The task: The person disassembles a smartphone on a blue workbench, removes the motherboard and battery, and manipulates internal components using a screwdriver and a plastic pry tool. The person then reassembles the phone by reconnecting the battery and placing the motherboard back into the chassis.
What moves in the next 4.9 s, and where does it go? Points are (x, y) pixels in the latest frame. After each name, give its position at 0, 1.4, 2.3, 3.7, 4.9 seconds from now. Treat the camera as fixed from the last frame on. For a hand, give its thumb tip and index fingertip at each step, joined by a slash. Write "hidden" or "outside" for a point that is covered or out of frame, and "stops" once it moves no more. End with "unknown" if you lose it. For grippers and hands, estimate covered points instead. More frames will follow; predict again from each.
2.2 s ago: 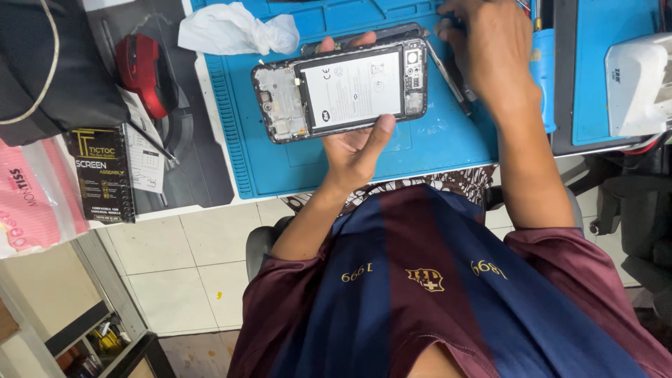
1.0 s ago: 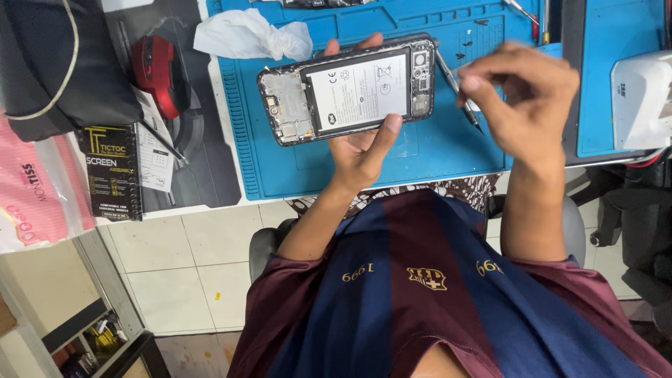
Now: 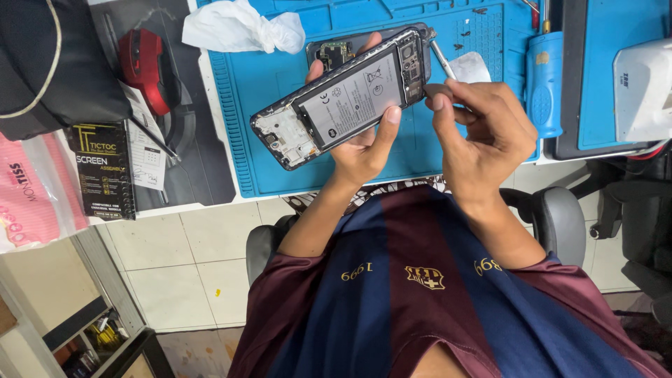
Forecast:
opened smartphone chassis with battery: (342, 100) (353, 122) (361, 126) (359, 106) (383, 93)
dark pry pick: (437, 92) (427, 66) (432, 63) hidden (416, 149)
black plastic phone bottom cover: (412, 65) (422, 94) (433, 102) (430, 91) hidden
small silver speaker module: (415, 91) (425, 116) (432, 126) hidden (429, 158)
left hand: (395, 109)/(321, 61) (403, 130)/(349, 82) (410, 138)/(365, 85) (403, 130)/(368, 65) (409, 147)/(410, 73)
right hand: (438, 95)/(451, 77) (440, 62)/(446, 61) (450, 49)/(440, 54) (433, 116)/(436, 110) (432, 139)/(421, 136)

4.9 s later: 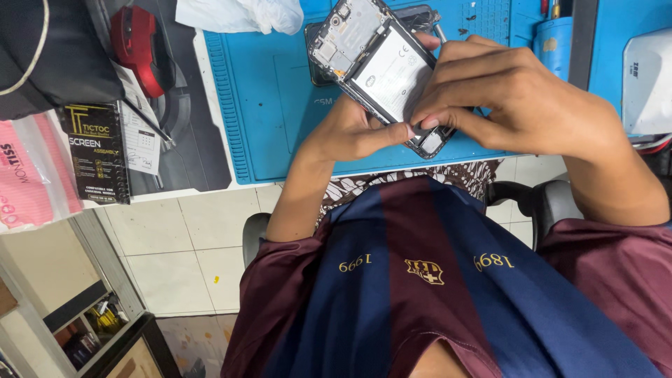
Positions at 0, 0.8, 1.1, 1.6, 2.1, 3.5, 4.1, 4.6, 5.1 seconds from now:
dark pry pick: (418, 133) (420, 130) (418, 127) (423, 133) (432, 99) (422, 132) hidden hidden hidden
black plastic phone bottom cover: hidden hidden hidden hidden (447, 128) hidden (455, 103) (462, 100) (471, 106)
small silver speaker module: (432, 144) (430, 141) (428, 140) (427, 144) (426, 147) hidden (438, 138) (450, 136) (463, 132)
left hand: (411, 132)/(415, 55) (405, 122)/(415, 50) (405, 121)/(415, 50) (408, 126)/(418, 55) (400, 126)/(413, 53) (393, 115)/(406, 46) (402, 118)/(406, 38) (411, 117)/(406, 38) (407, 121)/(406, 44)
right hand: (435, 123)/(424, 120) (431, 123)/(422, 121) (431, 120)/(421, 119) (434, 126)/(428, 125) (453, 100)/(454, 90) (439, 151)/(433, 134) (448, 151)/(449, 131) (466, 135)/(459, 126) (462, 121)/(475, 120)

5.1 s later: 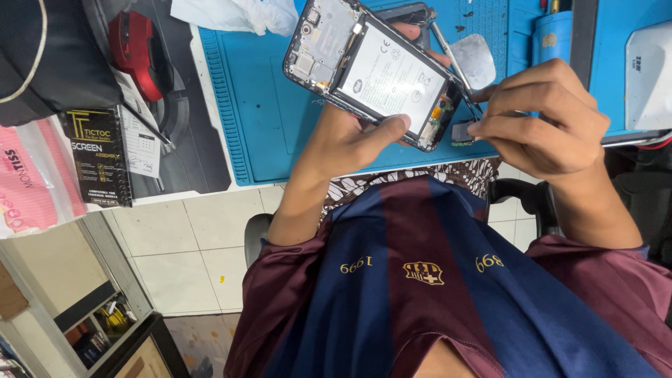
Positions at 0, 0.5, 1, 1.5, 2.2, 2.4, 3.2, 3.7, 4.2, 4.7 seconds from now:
opened smartphone chassis with battery: (373, 71) (375, 77) (373, 83) (369, 82) (358, 77) (356, 77) (361, 86) (364, 92) (364, 94) (357, 82)
black plastic phone bottom cover: (471, 105) (478, 92) (480, 75) (468, 91) (461, 85) (455, 83) (455, 78) (444, 66) (444, 64) (462, 89)
small silver speaker module: (463, 132) (488, 107) (516, 30) (491, 57) (493, 59) (486, 57) (490, 56) (477, 46) (471, 42) (480, 62)
left hand: (406, 121)/(404, 44) (407, 120)/(408, 43) (400, 106)/(415, 50) (393, 102)/(412, 47) (382, 101)/(397, 49) (382, 101)/(398, 50) (379, 115)/(406, 64) (383, 128)/(409, 77) (379, 132)/(405, 81) (384, 109)/(399, 71)
right hand: (463, 120)/(475, 120) (499, 85)/(507, 85) (507, 47)/(506, 43) (481, 98)/(474, 48) (453, 93)/(476, 40) (448, 89)/(468, 46) (443, 83)/(470, 28) (434, 75)/(461, 14) (431, 81)/(454, 12) (445, 106)/(458, 49)

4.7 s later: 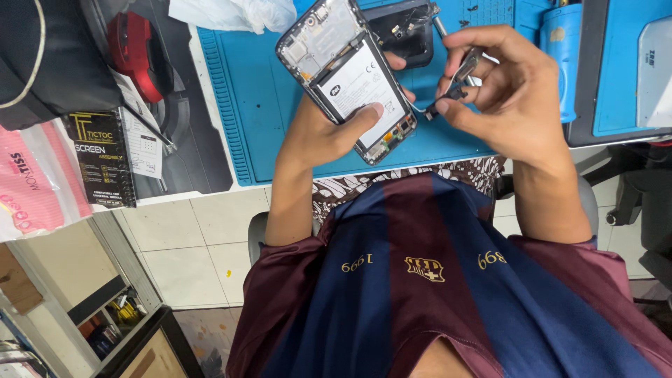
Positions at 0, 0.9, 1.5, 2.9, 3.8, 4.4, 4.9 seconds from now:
opened smartphone chassis with battery: (348, 81) (349, 74) (354, 80) (345, 85) (342, 80) (345, 81) (344, 94)
black plastic phone bottom cover: (454, 86) hidden hidden (441, 133) (436, 91) (420, 97) (413, 95)
small silver speaker module: (471, 58) hidden hidden hidden hidden (447, 75) (446, 82)
left hand: (377, 108)/(389, 69) (377, 99)/(389, 59) (380, 107)/(391, 72) (359, 104)/(383, 56) (370, 103)/(381, 60) (369, 103)/(378, 70) (365, 104)/(366, 75)
right hand: (437, 103)/(449, 45) (400, 96)/(407, 83) (405, 102)/(409, 95) (418, 151)/(437, 109) (426, 109)/(426, 76) (439, 92)/(427, 62) (461, 76)/(453, 65)

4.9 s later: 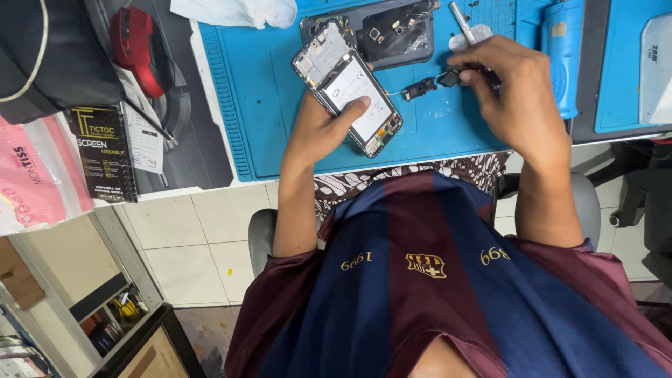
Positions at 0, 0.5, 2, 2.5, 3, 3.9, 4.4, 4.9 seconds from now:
opened smartphone chassis with battery: (346, 90) (342, 92) (353, 98) (371, 92) stops
dark pry pick: hidden hidden (478, 74) (437, 88) hidden hidden hidden hidden
left hand: (367, 100)/(369, 72) (362, 101)/(363, 73) (273, 102)/(347, 61) (297, 96)/(347, 52) (306, 99)/(351, 55) (308, 100)/(352, 63) stops
right hand: (465, 73)/(456, 61) (469, 77)/(467, 61) (481, 85)/(480, 61) (454, 96)/(455, 82) (409, 117)/(406, 105) (410, 119)/(405, 111) (408, 116)/(408, 116) (403, 115)/(408, 120)

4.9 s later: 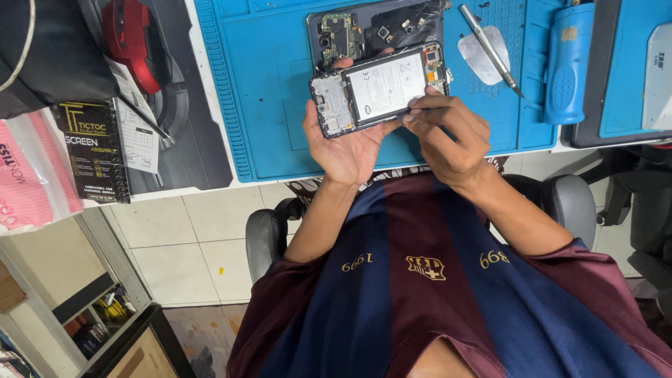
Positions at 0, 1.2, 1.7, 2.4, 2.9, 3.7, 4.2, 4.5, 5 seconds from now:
dark pry pick: hidden (407, 121) (415, 110) (410, 113) (406, 115) (431, 103) (386, 121) stops
left hand: (306, 99)/(351, 63) (303, 102)/(348, 66) (298, 103)/(345, 65) (301, 101)/(344, 64) (396, 113)/(347, 69) (400, 120)/(353, 72) (405, 123)/(359, 72) stops
right hand: (405, 115)/(411, 120) (404, 126)/(408, 128) (426, 117)/(422, 109) (425, 119)/(414, 107) (423, 121)/(418, 111) (436, 107)/(431, 101) (400, 130)/(389, 117) (402, 132)/(389, 117) (412, 141)/(390, 120)

